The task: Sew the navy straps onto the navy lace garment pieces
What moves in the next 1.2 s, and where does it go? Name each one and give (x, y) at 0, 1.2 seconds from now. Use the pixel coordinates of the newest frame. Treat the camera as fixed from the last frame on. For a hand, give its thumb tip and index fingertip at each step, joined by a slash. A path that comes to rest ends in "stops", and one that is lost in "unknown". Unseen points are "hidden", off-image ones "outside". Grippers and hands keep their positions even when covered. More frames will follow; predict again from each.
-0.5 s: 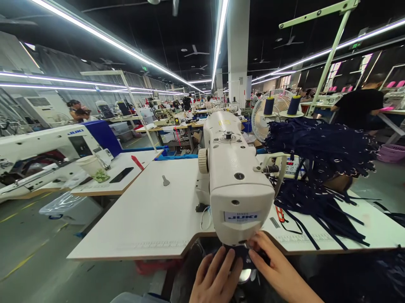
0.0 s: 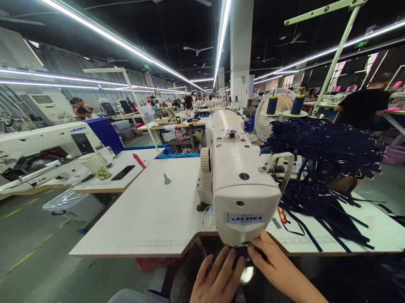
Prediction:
left hand: (242, 285)/(243, 260) (235, 271)/(241, 257)

